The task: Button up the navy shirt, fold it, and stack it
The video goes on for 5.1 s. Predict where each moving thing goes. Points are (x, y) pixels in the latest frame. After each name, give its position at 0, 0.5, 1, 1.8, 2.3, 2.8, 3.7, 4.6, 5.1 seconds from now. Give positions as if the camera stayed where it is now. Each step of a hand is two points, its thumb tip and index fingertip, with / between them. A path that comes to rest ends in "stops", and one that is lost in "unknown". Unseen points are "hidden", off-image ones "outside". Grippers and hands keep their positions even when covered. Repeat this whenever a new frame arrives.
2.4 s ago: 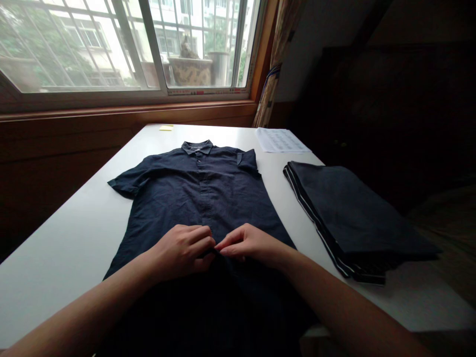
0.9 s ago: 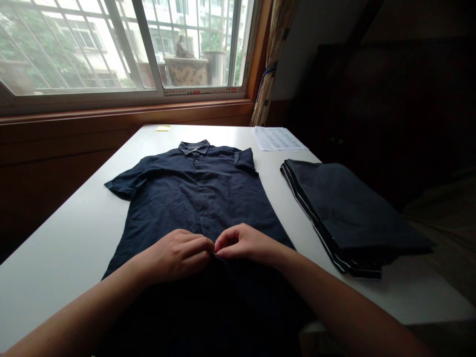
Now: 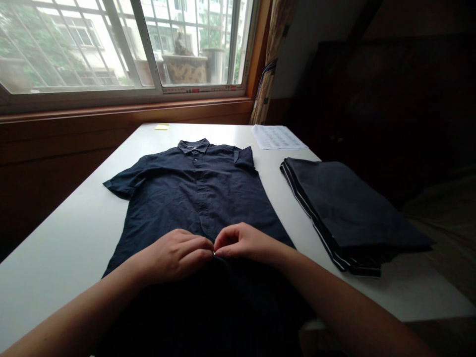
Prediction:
left hand: (206, 257)/(212, 258) (202, 258)/(207, 261) (203, 260)/(207, 264) (203, 258)/(209, 262) (203, 262)/(210, 265) (202, 266)/(213, 266) (201, 264)/(209, 268) stops

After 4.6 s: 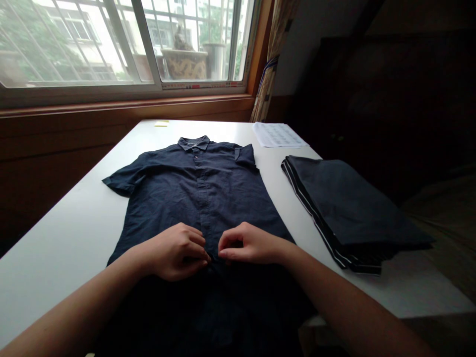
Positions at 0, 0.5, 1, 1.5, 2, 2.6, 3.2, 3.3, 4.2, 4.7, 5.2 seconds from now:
left hand: (204, 264)/(211, 268) (205, 264)/(210, 269) (204, 262)/(211, 267) (203, 259)/(210, 264) (202, 262)/(209, 266) (201, 256)/(209, 260) (199, 238)/(197, 241) (196, 235)/(192, 238) outside outside (141, 246)/(152, 236)
right hand: (223, 258)/(220, 258) (223, 258)/(222, 258) (223, 259)/(223, 260) (224, 259)/(227, 263) (223, 260)/(225, 261) (232, 287)/(225, 265) (232, 260)/(232, 247) (236, 268)/(231, 254) (222, 239)/(224, 241) (222, 239)/(224, 240) (228, 226)/(226, 224)

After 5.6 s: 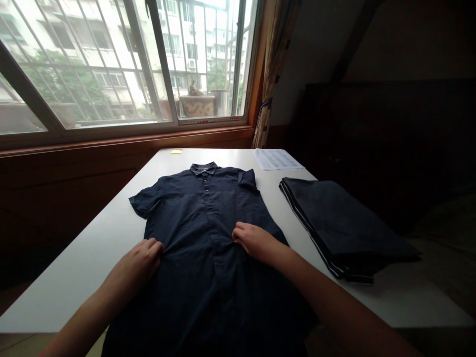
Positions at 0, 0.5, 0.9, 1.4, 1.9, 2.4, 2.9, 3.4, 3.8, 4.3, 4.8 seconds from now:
navy short-sleeved button-up shirt: (211, 244) (208, 259) (210, 259) (210, 257) (205, 257) (204, 256) (205, 253) (205, 247) stops
left hand: (156, 255)/(160, 260) (152, 293)/(166, 285) (184, 217)/(179, 206) (178, 202)/(169, 195) (157, 206)/(156, 197) (175, 201)/(179, 190) (196, 192)/(194, 184) (185, 187)/(186, 187) (189, 190)/(191, 187) (193, 196)/(191, 188) (195, 198)/(193, 189)
right hand: (237, 240)/(236, 243) (236, 276)/(229, 275) (230, 216)/(236, 204) (242, 202)/(247, 193) (208, 206)/(212, 197) (212, 195)/(216, 187) (224, 189)/(230, 181) (227, 187)/(226, 178) (214, 190)/(215, 184) (222, 193)/(222, 184) (228, 197)/(229, 188)

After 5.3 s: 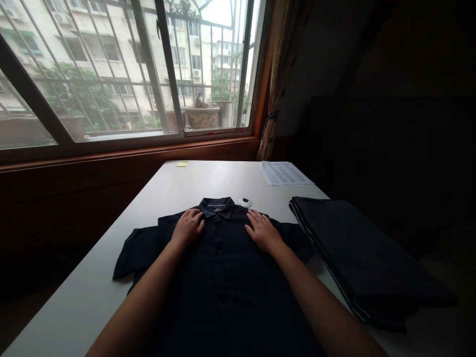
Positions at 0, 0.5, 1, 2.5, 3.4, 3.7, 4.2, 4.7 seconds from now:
navy short-sleeved button-up shirt: (219, 284) (218, 284) (218, 279) (217, 278) (213, 269) stops
left hand: (204, 220)/(204, 213) (205, 219)/(206, 209) (205, 217)/(206, 207) (203, 216)/(204, 209) (197, 209)/(197, 202) (197, 206)/(196, 199) (197, 211)/(196, 200) (197, 211)/(196, 201)
right hand: (247, 226)/(247, 214) (228, 219)/(231, 209) (229, 222)/(224, 216) (258, 225)/(257, 213) (229, 208)/(230, 202) (229, 206)/(230, 197) (265, 222)/(265, 211) (284, 245)/(283, 244)

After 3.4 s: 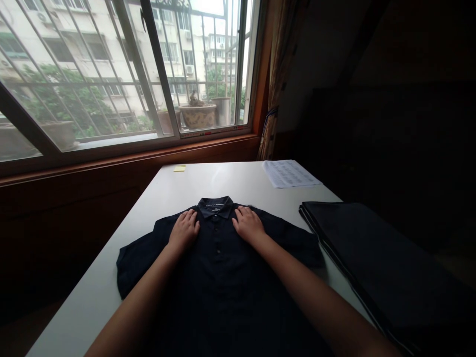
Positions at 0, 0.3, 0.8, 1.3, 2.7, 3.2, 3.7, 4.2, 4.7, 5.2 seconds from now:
left hand: (199, 222)/(198, 213) (198, 218)/(197, 209) (199, 223)/(197, 211) (199, 223)/(197, 211) (122, 245)/(122, 238) (124, 234)/(119, 233) (193, 256)/(201, 232) (140, 282)/(149, 261) (143, 276)/(153, 267) (140, 280)/(147, 276)
right hand: (234, 219)/(235, 211) (233, 216)/(233, 205) (274, 232)/(273, 220) (300, 261)/(297, 260) (241, 234)/(241, 219) unknown

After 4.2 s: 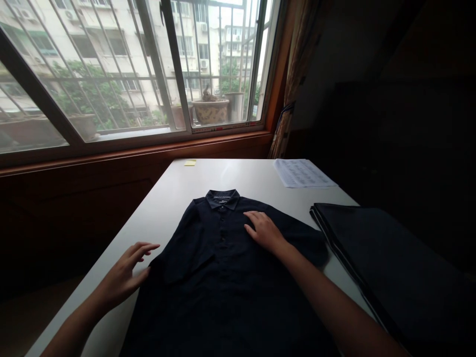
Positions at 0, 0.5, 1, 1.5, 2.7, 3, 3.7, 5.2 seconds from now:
left hand: (151, 265)/(159, 247) (154, 260)/(162, 252) (151, 263)/(157, 260) (156, 271)/(168, 263) (168, 274)/(173, 251) (168, 273)/(173, 251) (184, 262)/(188, 241) unknown
right hand: (246, 226)/(243, 214) (191, 216)/(188, 206) (185, 208)/(185, 205) (177, 229)/(178, 221) (169, 230)/(173, 216) (170, 224)/(173, 211) (221, 252)/(216, 232) (315, 252)/(315, 244)

